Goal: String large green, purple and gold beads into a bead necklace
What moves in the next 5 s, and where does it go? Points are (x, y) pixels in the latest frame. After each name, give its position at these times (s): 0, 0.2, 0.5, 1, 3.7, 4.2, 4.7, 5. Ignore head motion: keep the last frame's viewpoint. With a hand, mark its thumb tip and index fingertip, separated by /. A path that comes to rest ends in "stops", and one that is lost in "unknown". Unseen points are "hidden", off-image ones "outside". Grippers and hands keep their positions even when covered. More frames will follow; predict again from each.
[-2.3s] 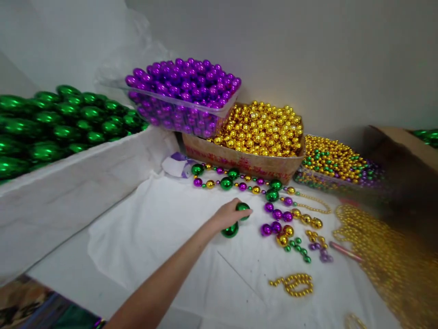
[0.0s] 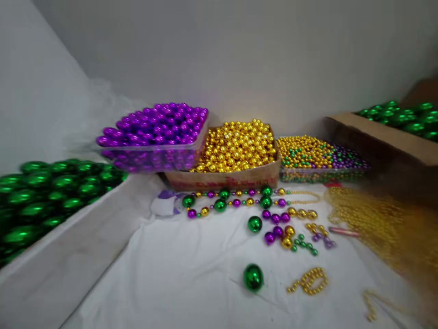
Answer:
large green bead: (253, 277) (253, 277) (253, 277) (253, 277) (276, 293) (270, 270) (273, 266) (276, 265)
large green bead: hidden hidden hidden (214, 243) (286, 249) stops
large green bead: hidden hidden hidden (199, 270) (268, 242) stops

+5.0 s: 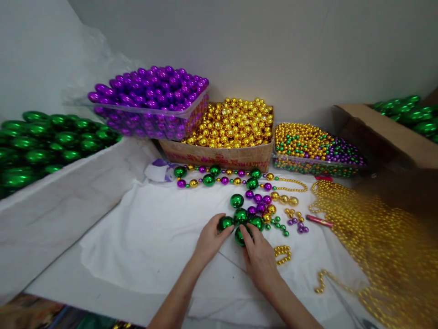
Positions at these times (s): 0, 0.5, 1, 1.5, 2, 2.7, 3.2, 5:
long metal needle: (230, 259) (230, 259) (230, 259) (230, 259) (230, 259) (230, 259) hidden (220, 279)
left hand: (232, 225)/(228, 216) (231, 224)/(229, 210) (226, 230)/(220, 213) (209, 242)/(205, 228) (219, 253)/(219, 241) (226, 268)/(235, 259) (229, 267)/(231, 273) unknown
right hand: (252, 247)/(241, 226) (248, 243)/(239, 223) (252, 249)/(241, 225) (286, 281)/(277, 266) (356, 271)/(350, 261) (252, 272)/(249, 277) (256, 276)/(250, 278) (284, 301)/(283, 313)

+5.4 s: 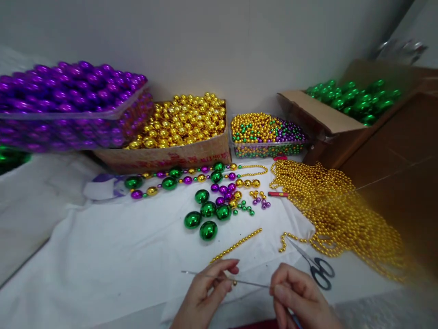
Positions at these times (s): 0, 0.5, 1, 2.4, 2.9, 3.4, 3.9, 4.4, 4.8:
long metal needle: (229, 279) (254, 212) hidden hidden hidden hidden (271, 234) (217, 241) (224, 227)
short gold bead strand: (236, 245) (235, 245) (262, 246) (266, 247) (242, 252) (244, 248) (245, 247) (239, 250) (239, 250)
left hand: (231, 280)/(237, 263) (232, 292)/(236, 305) (233, 271)/(236, 286) (227, 266)/(232, 267) (199, 277)/(202, 276) (202, 257)/(205, 260) (212, 265)/(213, 253) (242, 260)/(244, 271) (220, 249)/(226, 262)
right hand: (270, 283)/(270, 294) (269, 242)/(269, 253) (358, 244)/(351, 249) unknown

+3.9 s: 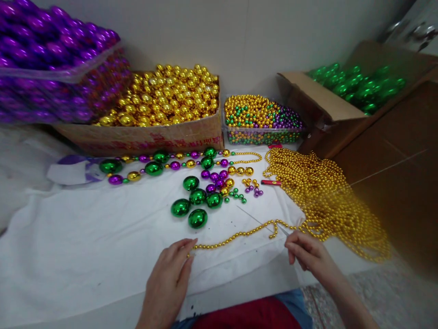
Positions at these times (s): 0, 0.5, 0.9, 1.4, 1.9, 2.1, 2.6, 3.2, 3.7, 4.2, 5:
long metal needle: (264, 223) (207, 230) (213, 216) (206, 229) (202, 229) (205, 228) (206, 225) (229, 222) (230, 221) (230, 222) (215, 222)
left hand: (201, 255)/(202, 243) (233, 251)/(234, 261) (209, 240)/(216, 253) (197, 251)/(203, 262) (193, 253)/(198, 264) (195, 252)/(200, 262) (198, 250)/(204, 257) (222, 237)/(225, 243) (227, 232)/(230, 238) (226, 232)/(228, 239) (208, 236)/(213, 240)
right hand: (284, 243)/(287, 253) (234, 255)/(236, 267) (240, 241)/(242, 245) (270, 204)/(272, 206) (266, 209)/(265, 211) (274, 188)/(275, 192) (286, 193)/(285, 197) (287, 206)/(286, 207) (297, 197)/(296, 201) (299, 221)/(299, 227) (303, 245)/(297, 241)

